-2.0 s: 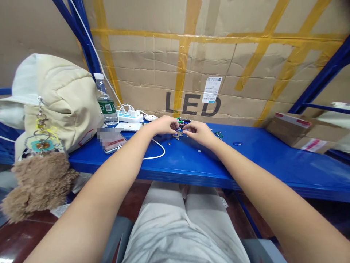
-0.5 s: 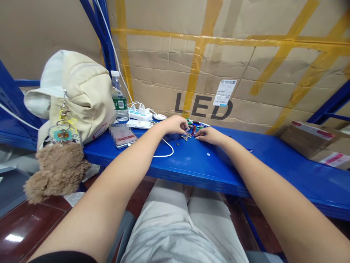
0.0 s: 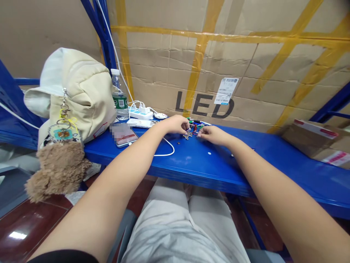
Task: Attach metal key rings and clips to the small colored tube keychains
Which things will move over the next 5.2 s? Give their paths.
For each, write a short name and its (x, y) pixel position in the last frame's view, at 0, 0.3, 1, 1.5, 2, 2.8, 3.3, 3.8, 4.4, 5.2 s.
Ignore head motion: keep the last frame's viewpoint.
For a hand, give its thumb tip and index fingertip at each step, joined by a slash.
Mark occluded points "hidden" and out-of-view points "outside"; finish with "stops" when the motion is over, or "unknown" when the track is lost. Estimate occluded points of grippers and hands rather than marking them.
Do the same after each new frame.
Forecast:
small colored tube keychain: (188, 129) (193, 131) (188, 130) (188, 130) (190, 129) (189, 125) (190, 126) (191, 126) (200, 126) (201, 123)
left hand: (185, 134)/(188, 131) (188, 136)/(191, 134) (185, 132)/(189, 129) (185, 133)/(189, 129) (185, 133)/(188, 131) (189, 129)/(191, 127) (191, 129)/(192, 128) (191, 130)/(193, 129) (200, 129)/(200, 130) (202, 125)/(202, 127)
right hand: (198, 135)/(200, 137) (195, 131)/(197, 134) (194, 137)/(190, 138) (194, 138)/(192, 138) (194, 130)/(193, 129) (225, 135)/(225, 137) (233, 141)/(235, 142) unknown

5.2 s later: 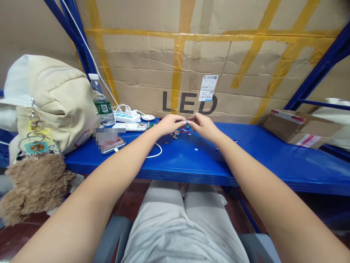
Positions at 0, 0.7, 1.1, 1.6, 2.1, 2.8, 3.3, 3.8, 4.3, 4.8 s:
small colored tube keychain: (186, 121) (191, 121) (182, 121) (188, 125) (184, 125) (184, 129) (183, 130) (183, 126) hidden hidden
blue carabiner clip: (236, 142) (233, 140) (231, 140) (194, 126) (187, 128) (187, 128) (187, 128) (186, 127) hidden hidden
left hand: (186, 123)/(187, 125) (189, 124)/(190, 124) (184, 123)/(184, 124) (192, 126)/(187, 130) (189, 124)/(181, 129) (187, 135)/(184, 136) (186, 135)/(184, 137) (183, 130)/(183, 128) (171, 111)/(174, 113) (157, 133)/(158, 130)
right hand: (187, 122)/(190, 123) (196, 123)/(199, 125) (233, 144)/(229, 142) (192, 129)/(195, 128) (187, 132)/(189, 134) (188, 130)/(191, 128) (188, 129)/(191, 129) (186, 129)/(188, 133) (190, 126)/(194, 130) (190, 138)/(193, 138)

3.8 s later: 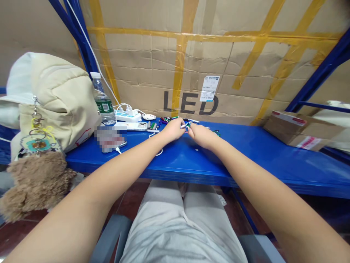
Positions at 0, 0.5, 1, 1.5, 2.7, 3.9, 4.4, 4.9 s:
small colored tube keychain: hidden hidden hidden (163, 119) (180, 122) (174, 125) (181, 128) (176, 123)
left hand: (184, 130)/(184, 129) (172, 111)/(175, 113) (157, 132)/(159, 129) (161, 125)/(161, 124) (178, 130)/(179, 129) (173, 129)/(174, 127) (179, 132)/(181, 131) (174, 126)/(175, 124)
right hand: (187, 129)/(188, 133) (191, 127)/(194, 131) (191, 138)/(194, 138) (178, 137)/(174, 137) (183, 125)/(183, 120) (185, 136)/(182, 134) (186, 127)/(182, 124) (184, 132)/(183, 132)

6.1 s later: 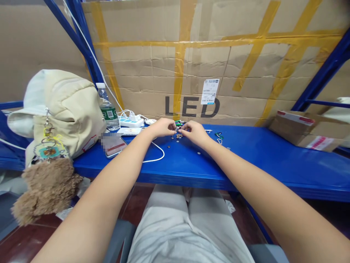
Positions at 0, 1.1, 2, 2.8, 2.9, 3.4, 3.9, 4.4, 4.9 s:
small colored tube keychain: (177, 129) (176, 130) (178, 132) (178, 132) (178, 132) (179, 133) (178, 133) (189, 133) (191, 133)
left hand: (175, 133)/(175, 131) (175, 133)/(175, 133) (176, 135)/(176, 135) (177, 136)/(177, 136) (177, 136)/(177, 136) (177, 136)/(177, 136) (177, 136)/(178, 136) (188, 137)/(189, 137) (190, 136)/(190, 138)
right hand: (180, 132)/(181, 132) (200, 132)/(200, 134) (219, 145)/(225, 145) (207, 143)/(205, 142) (211, 142)/(211, 141) (220, 146)/(223, 146) (212, 141)/(213, 143) (193, 129)/(196, 132) (192, 130)/(196, 135)

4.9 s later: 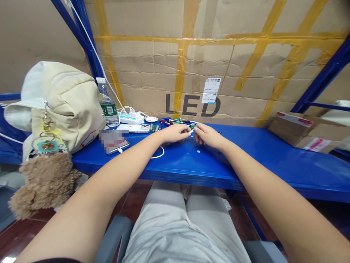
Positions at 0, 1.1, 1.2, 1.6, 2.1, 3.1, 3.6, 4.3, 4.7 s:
small colored tube keychain: (191, 131) (192, 129) (192, 129) (194, 126) (192, 128) (193, 128) (193, 128) (186, 125) (182, 130)
left hand: (191, 134)/(190, 137) (191, 131)/(192, 134) (191, 131)/(193, 133) (192, 129)/(193, 128) (191, 131)/(193, 131) (191, 132)/(193, 132) (193, 132)/(193, 134) (188, 126)/(186, 125) (186, 133)/(181, 131)
right hand: (193, 128)/(197, 134) (196, 128)/(197, 133) (195, 128)/(197, 134) (196, 123)/(201, 133) (194, 126)/(196, 134) (195, 129)/(197, 136) (194, 125)/(197, 136) (226, 122)/(226, 130) (216, 135)/(220, 140)

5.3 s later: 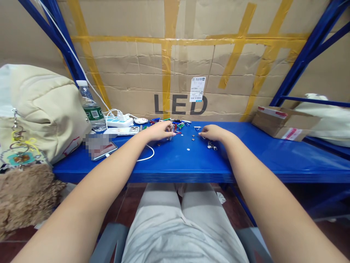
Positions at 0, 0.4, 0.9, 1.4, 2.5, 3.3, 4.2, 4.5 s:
right hand: (199, 134)/(202, 135) (195, 136)/(192, 136) (193, 135)/(194, 135) (192, 137)/(192, 137) (191, 138)/(190, 138) (187, 140)/(185, 140) (182, 139)/(183, 139) (180, 139)/(183, 138)

